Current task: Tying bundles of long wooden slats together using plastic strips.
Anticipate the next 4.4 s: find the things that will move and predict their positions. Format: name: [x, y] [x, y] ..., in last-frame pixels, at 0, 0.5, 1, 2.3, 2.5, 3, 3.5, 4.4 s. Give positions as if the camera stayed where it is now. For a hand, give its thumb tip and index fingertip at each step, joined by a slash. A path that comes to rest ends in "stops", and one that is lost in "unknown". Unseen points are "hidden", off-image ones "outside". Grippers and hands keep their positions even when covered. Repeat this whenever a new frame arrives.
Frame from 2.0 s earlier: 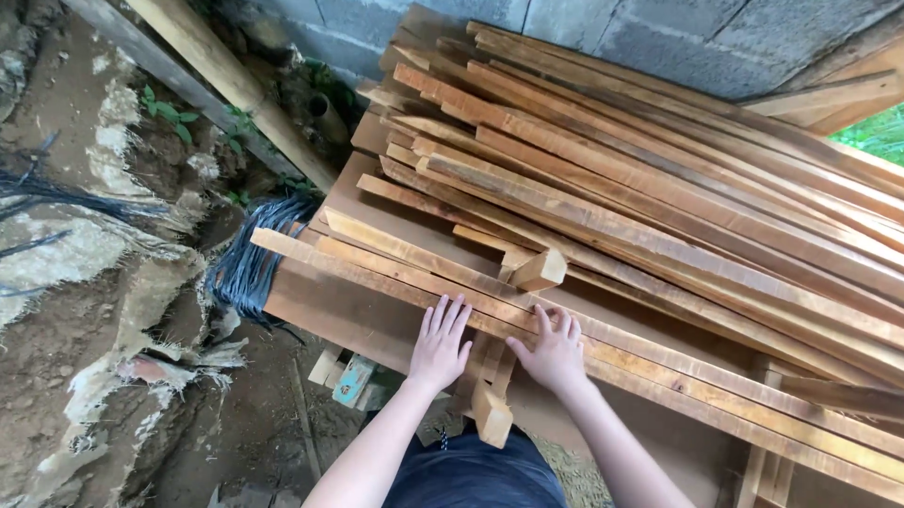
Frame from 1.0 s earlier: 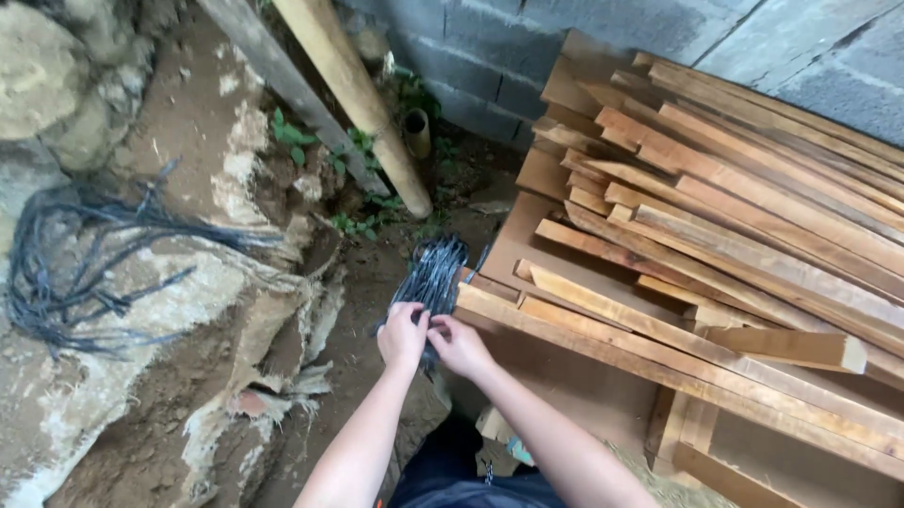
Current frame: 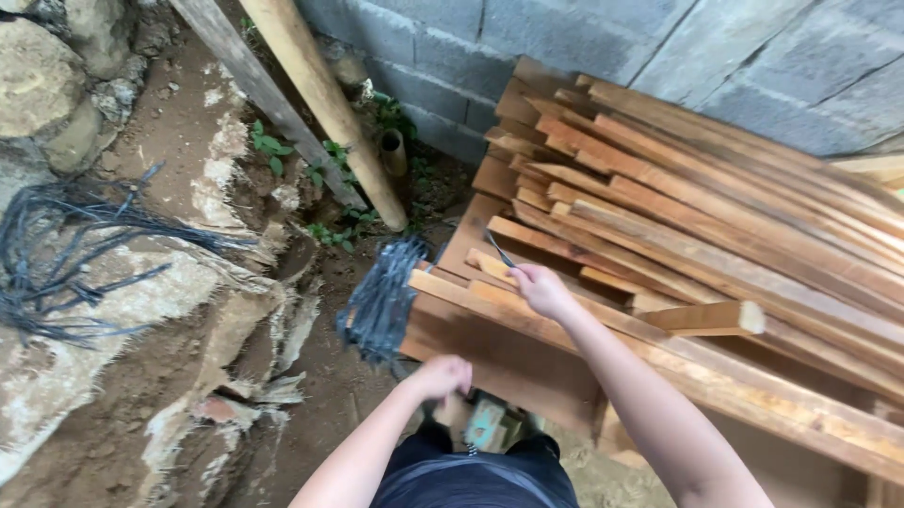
bundle of long wooden slats: [713, 377] [713, 377] [727, 379] [720, 381] [760, 383] [781, 409] stops
dark plastic strip: [506, 260] [627, 371] [643, 361] [624, 371] [610, 387] [619, 386] [632, 373] [624, 327]
left hand: [471, 380]/[471, 388] [547, 357]/[554, 370] [558, 340]/[582, 333] [567, 363]/[579, 353] [574, 364]/[568, 363] [573, 392]/[565, 381] [644, 386]/[627, 367] [643, 335]/[640, 334]
right hand: [512, 273]/[507, 275] [604, 296]/[595, 297] [586, 292]/[597, 304] [592, 291]/[589, 302] [648, 331]/[629, 323] [646, 347]/[642, 346] [644, 293]/[631, 308] [630, 334]/[621, 327]

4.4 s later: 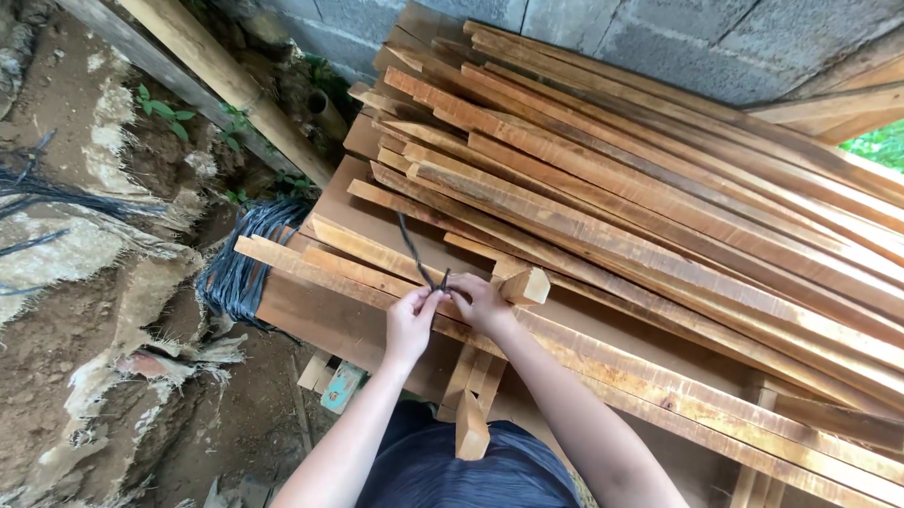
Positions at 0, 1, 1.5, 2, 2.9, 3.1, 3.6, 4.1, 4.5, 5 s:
dark plastic strip: [435, 286] [454, 283] [460, 280] [455, 287] stops
left hand: [442, 294]/[444, 292] [462, 287]/[456, 288] [449, 258]/[436, 265] [450, 284]/[455, 289] [464, 291]/[458, 294] [458, 290]/[454, 293] [455, 284]/[451, 290] [455, 277]/[455, 281] [453, 289]/[462, 296] [445, 272]/[450, 294]
right hand: [452, 293]/[442, 286] [459, 285]/[452, 285] [465, 275]/[464, 292] [465, 273]/[457, 285] [468, 291]/[458, 290] [465, 299]/[458, 302] [458, 294]/[452, 283] [467, 274]/[459, 277] [470, 265]/[465, 272] [460, 272]/[457, 280]

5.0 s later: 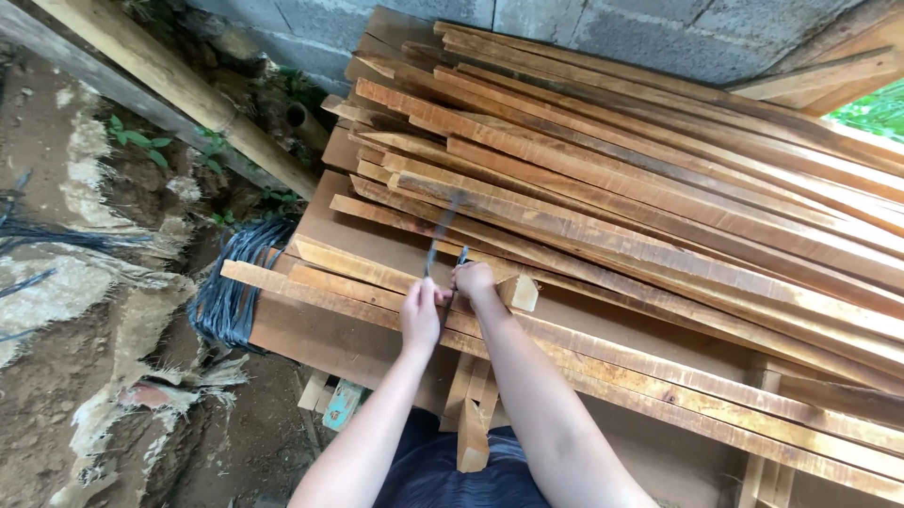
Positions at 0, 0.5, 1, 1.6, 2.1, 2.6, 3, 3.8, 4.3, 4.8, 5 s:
left hand: [436, 282]/[444, 303] [457, 303]/[461, 318] [453, 301]/[446, 279] [455, 282]/[453, 296] [460, 286]/[452, 299] [455, 283]/[452, 301] [459, 286]/[454, 305] [462, 287]/[457, 304] [460, 293]/[455, 311] [457, 298]/[459, 311] [454, 300]/[455, 315]
right hand: [457, 275]/[454, 283] [460, 274]/[468, 273] [461, 271]/[462, 278] [457, 260]/[460, 267] [462, 260]/[467, 266] [460, 271]/[467, 277] [455, 267]/[462, 274] [460, 260]/[453, 270] [455, 275]/[460, 282] [460, 262]/[464, 267] [453, 266]/[458, 274]

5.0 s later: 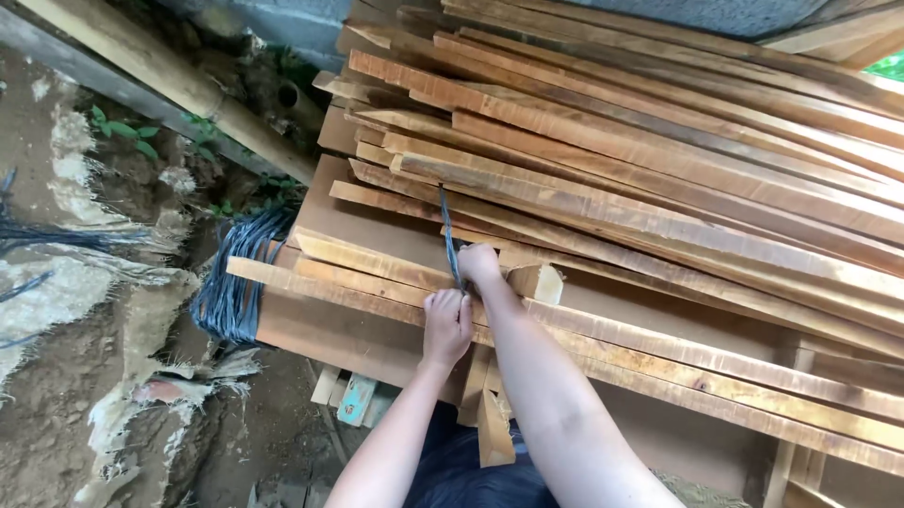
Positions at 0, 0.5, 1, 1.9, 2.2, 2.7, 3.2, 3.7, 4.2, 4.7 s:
left hand: [469, 297]/[470, 311] [464, 294]/[470, 309] [448, 249]/[452, 261] [460, 269]/[459, 268] [463, 267]/[462, 266] [464, 269]/[463, 268] [470, 268]/[467, 262] [476, 254]/[464, 258] [462, 242]/[455, 245] [464, 236]/[460, 245]
right hand: [461, 252]/[467, 259] [467, 248]/[468, 258] [453, 253]/[456, 268] [467, 257]/[463, 264] [473, 262]/[473, 260] [475, 269]/[469, 270] [464, 277]/[470, 279] [473, 275]/[473, 276] [469, 296]/[476, 299] [466, 284]/[471, 288]

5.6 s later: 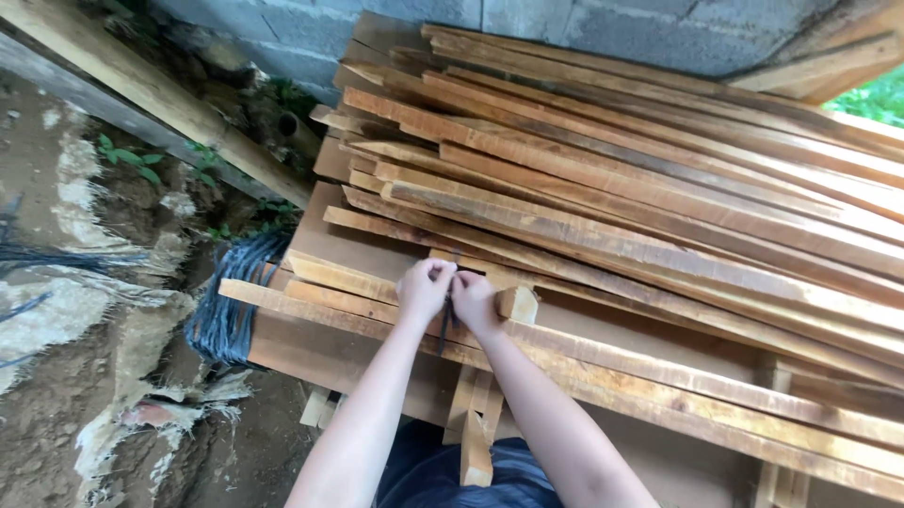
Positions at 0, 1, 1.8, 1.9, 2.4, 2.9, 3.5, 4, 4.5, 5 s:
bundle of long wooden slats: [605, 365] [605, 365] [605, 365] [605, 365] [605, 365] [602, 363] [601, 365] [602, 357] [596, 338] [584, 329]
dark plastic strip: [449, 294] [441, 278] [442, 281] [442, 279] [447, 287] [439, 309] stops
left hand: [451, 266]/[444, 268] [449, 292]/[444, 295] [445, 292]/[444, 290] [447, 292]/[442, 291] [448, 294]/[444, 293] [407, 315]/[373, 333] [393, 307]/[424, 309] [410, 306]/[423, 331] [410, 330]/[405, 338] [297, 352]/[297, 350]
right hand: [449, 274]/[449, 277] [452, 244]/[443, 251] [453, 258]/[445, 271] [451, 257]/[443, 270] [455, 256]/[446, 263] [418, 280]/[434, 292] [402, 293]/[440, 301] [419, 318]/[426, 280] [433, 343]/[434, 280] [290, 350]/[286, 329]

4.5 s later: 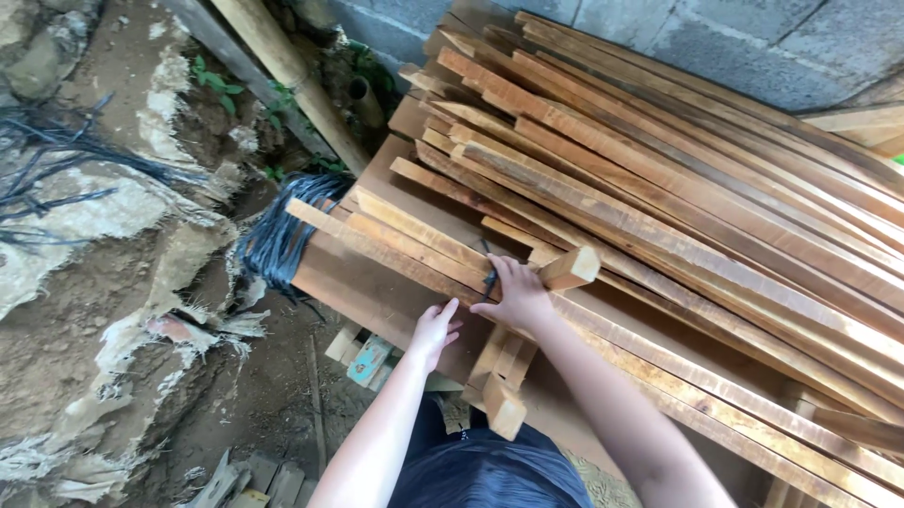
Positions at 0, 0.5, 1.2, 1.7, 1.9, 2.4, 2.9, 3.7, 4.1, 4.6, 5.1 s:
dark plastic strip: hidden hidden [255, 244] [260, 241] [269, 235] [323, 231] [355, 290] [418, 323] [473, 376] [567, 442] outside
left hand: [455, 296]/[441, 306] [337, 292]/[335, 291] [246, 249]/[257, 242] [266, 255]/[273, 248] [272, 258]/[277, 251] [255, 252]/[260, 246] [364, 300]/[368, 297] [419, 303]/[418, 323] [422, 343]/[430, 381] [576, 407]/[581, 440] [647, 444]/[657, 474]
right hand: [474, 314]/[490, 256] [348, 277]/[347, 259] [252, 229]/[272, 237] [250, 232]/[260, 227] [248, 233]/[257, 219] [328, 246]/[330, 239] [362, 268]/[376, 261] [435, 342]/[426, 338] [543, 408]/[537, 403] [571, 466]/[570, 448] outside

